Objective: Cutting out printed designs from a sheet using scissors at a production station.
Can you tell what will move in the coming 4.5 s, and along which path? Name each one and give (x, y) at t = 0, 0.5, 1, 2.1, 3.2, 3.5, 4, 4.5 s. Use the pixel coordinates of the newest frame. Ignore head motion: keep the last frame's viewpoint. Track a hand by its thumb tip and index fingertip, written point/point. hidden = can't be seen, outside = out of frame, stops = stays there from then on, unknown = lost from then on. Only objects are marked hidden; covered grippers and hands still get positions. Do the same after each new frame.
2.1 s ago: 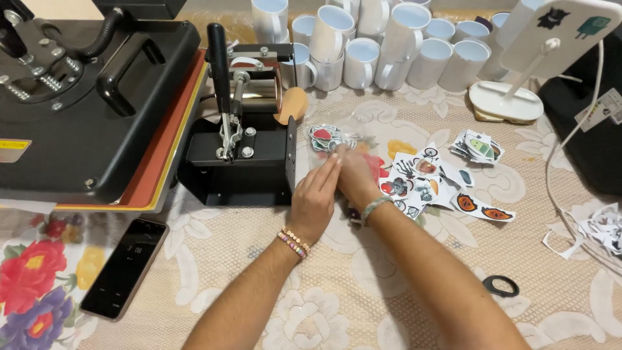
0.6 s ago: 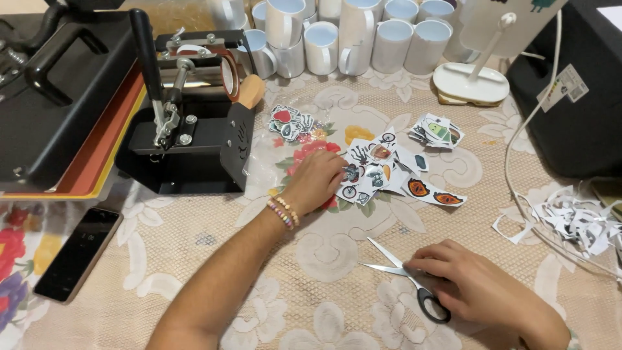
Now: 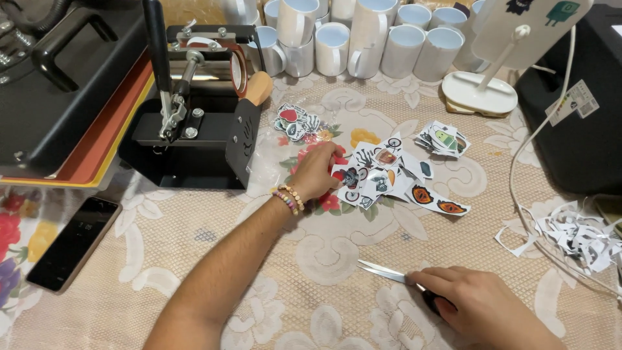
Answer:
black-handled scissors: (410, 282) (423, 256) (400, 253) (436, 198) (379, 238) (381, 235) (382, 233) (383, 230)
clown with red balloon print: (346, 176) (338, 194) (350, 244) (358, 197) (350, 206) (355, 207) stops
left hand: (337, 186)/(341, 159) (336, 199)/(329, 195) (353, 239)/(351, 230) (372, 201)/(357, 217) (364, 202)/(345, 228) (368, 202)/(351, 225) (369, 198)/(360, 223) (369, 200)/(363, 220)
right hand: (444, 301)/(407, 281) (437, 287)/(419, 253) (372, 269)/(388, 249) (401, 228)/(420, 210) (351, 262)/(366, 255) (353, 255)/(366, 244) (354, 250)/(368, 253) (355, 249)/(367, 249)

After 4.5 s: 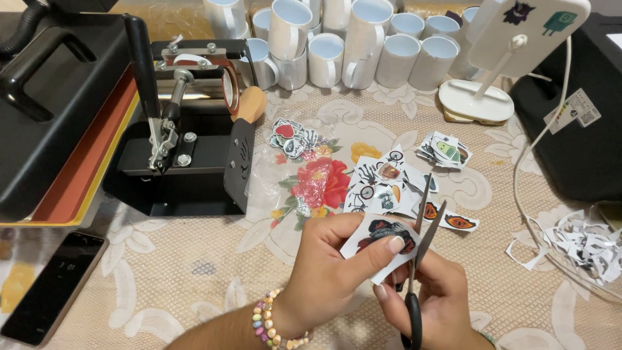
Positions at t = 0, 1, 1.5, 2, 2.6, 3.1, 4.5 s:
clown with red balloon print: (382, 242) (380, 241) (381, 237) (382, 237) (374, 236) (368, 238) (373, 243)
left hand: (402, 241)/(395, 263) (398, 243)/(371, 260) (398, 239)/(369, 261) (398, 238)/(361, 259) (392, 237)/(370, 254) (387, 243)/(357, 256) (392, 251)/(383, 258)
right hand: (378, 284)/(391, 283) (381, 292)/(395, 287) (379, 291)/(390, 278) (378, 285)/(395, 284) (381, 287)/(396, 286) (381, 292)/(396, 291) (384, 290)/(401, 295)

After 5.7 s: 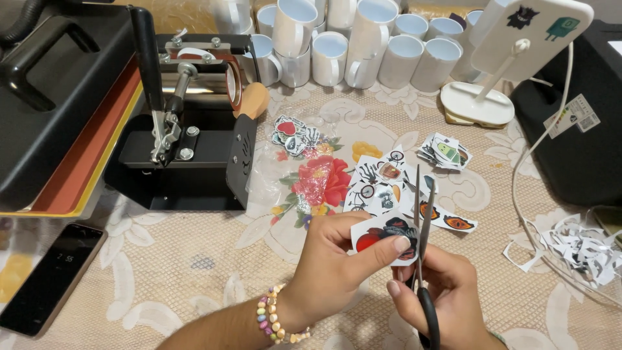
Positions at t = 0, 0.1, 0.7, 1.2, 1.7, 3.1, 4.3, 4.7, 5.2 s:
black-handled scissors: (420, 264) (420, 264) (419, 268) (419, 271) (421, 279) (417, 290) (426, 282) (431, 277) (427, 260)
clown with red balloon print: (386, 239) (386, 239) (382, 237) (378, 238) (379, 249) (372, 268) (382, 262) (384, 248) (394, 233)
left hand: (408, 242)/(394, 267) (409, 242)/(399, 266) (402, 242)/(373, 263) (399, 245)/(354, 258) (401, 263)/(361, 271) (392, 286)/(343, 283) (399, 280)/(374, 281) (400, 266)/(341, 262) (404, 239)/(403, 242)
right hand: (391, 281)/(402, 282) (392, 282)/(403, 283) (392, 286)/(407, 293) (397, 291)/(410, 300) (397, 304)/(418, 308) (399, 321)/(425, 329) (404, 315)/(418, 318) (407, 308)/(419, 313) (396, 282)/(411, 285)

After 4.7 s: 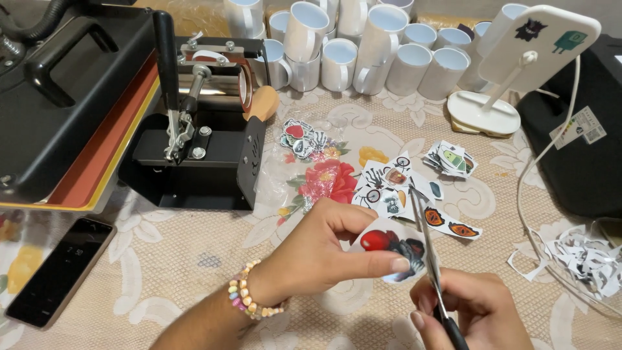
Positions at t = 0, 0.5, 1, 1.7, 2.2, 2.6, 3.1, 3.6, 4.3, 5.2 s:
black-handled scissors: (434, 280) (430, 264) (432, 267) (432, 277) (424, 287) (418, 290) (433, 283) (426, 284) (434, 279) (431, 281)
clown with red balloon print: (391, 249) (400, 235) (401, 237) (397, 244) (385, 250) (378, 254) (402, 239) (402, 247) (407, 241) (408, 241)
left hand: (405, 266)/(348, 261) (409, 241)/(409, 244) (410, 245)/(411, 246) (408, 255)/(403, 259) (391, 264)/(396, 253) (382, 270)/(384, 260) (415, 264)/(407, 261) (410, 258)/(415, 251) (418, 262)/(412, 273) (413, 258)/(409, 269)
right hand: (411, 310)/(422, 315) (400, 285)/(414, 288) (402, 284)/(417, 288) (405, 297)/(422, 303) (399, 309)/(420, 314) (400, 317)/(417, 320) (402, 308)/(420, 311) (396, 306)/(412, 306) (401, 301)/(419, 303) (403, 300)/(419, 302)

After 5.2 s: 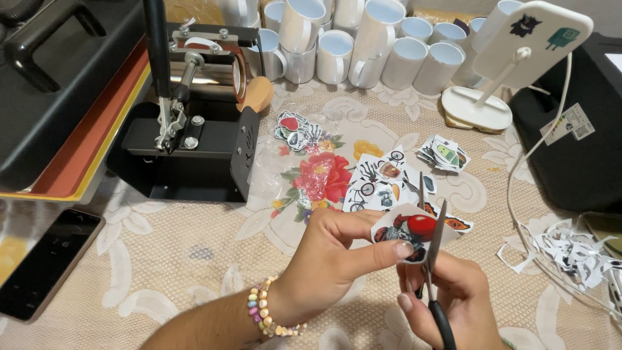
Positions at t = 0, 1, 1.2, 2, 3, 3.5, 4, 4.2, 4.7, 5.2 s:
black-handled scissors: (429, 274) (429, 280) (429, 280) (429, 277) (433, 275) (441, 272) stops
clown with red balloon print: (408, 234) (407, 243) (406, 243) (407, 244) (409, 246) (418, 249) (421, 249) (421, 249) (419, 247) (413, 243)
left hand: (412, 251)/(409, 262) (409, 261)/(411, 253) (409, 261)/(412, 256) (399, 234)/(397, 229) (402, 238)/(402, 230) (407, 246)/(404, 240) (409, 250)/(408, 242) (410, 251)/(409, 243) (406, 247)/(399, 242) (398, 237)/(389, 234)
right hand: (400, 293)/(416, 295) (403, 302)/(405, 294) (400, 301)/(417, 305) (402, 299)/(421, 302) (405, 297)/(416, 298) (412, 295)/(425, 297) (412, 289)/(411, 277) (411, 288)/(414, 280) (412, 289)/(421, 290) (412, 293)/(423, 294)

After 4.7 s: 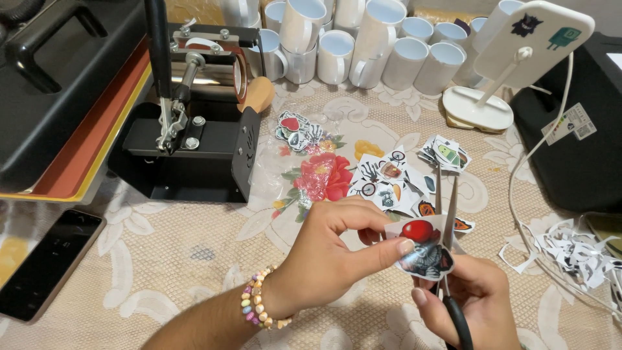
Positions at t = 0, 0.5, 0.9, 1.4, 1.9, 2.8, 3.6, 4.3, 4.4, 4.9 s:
black-handled scissors: (444, 270) (443, 269) (439, 269) (431, 270) (435, 269) (434, 278) (433, 280) (438, 277) stops
clown with red balloon print: (421, 246) (416, 242) (408, 239) (405, 232) (407, 242) (404, 246) (402, 252) (409, 255) (411, 256) (414, 257)
left hand: (408, 247)/(401, 241) (400, 236)/(391, 233) (396, 230)/(390, 226) (402, 234)/(375, 263) (411, 244)/(366, 269) (409, 248)/(358, 265) (407, 257)/(395, 262) (414, 257)/(381, 271) (417, 261)/(400, 268) (418, 264)/(374, 270)
right hand: (413, 289)/(422, 290) (414, 293)/(425, 294) (411, 292)/(428, 300) (401, 294)/(417, 296) (404, 290)/(417, 290) (406, 297)/(419, 302) (405, 299)/(412, 298) (407, 297)/(404, 268) (409, 297)/(405, 258) (410, 295)/(407, 262)

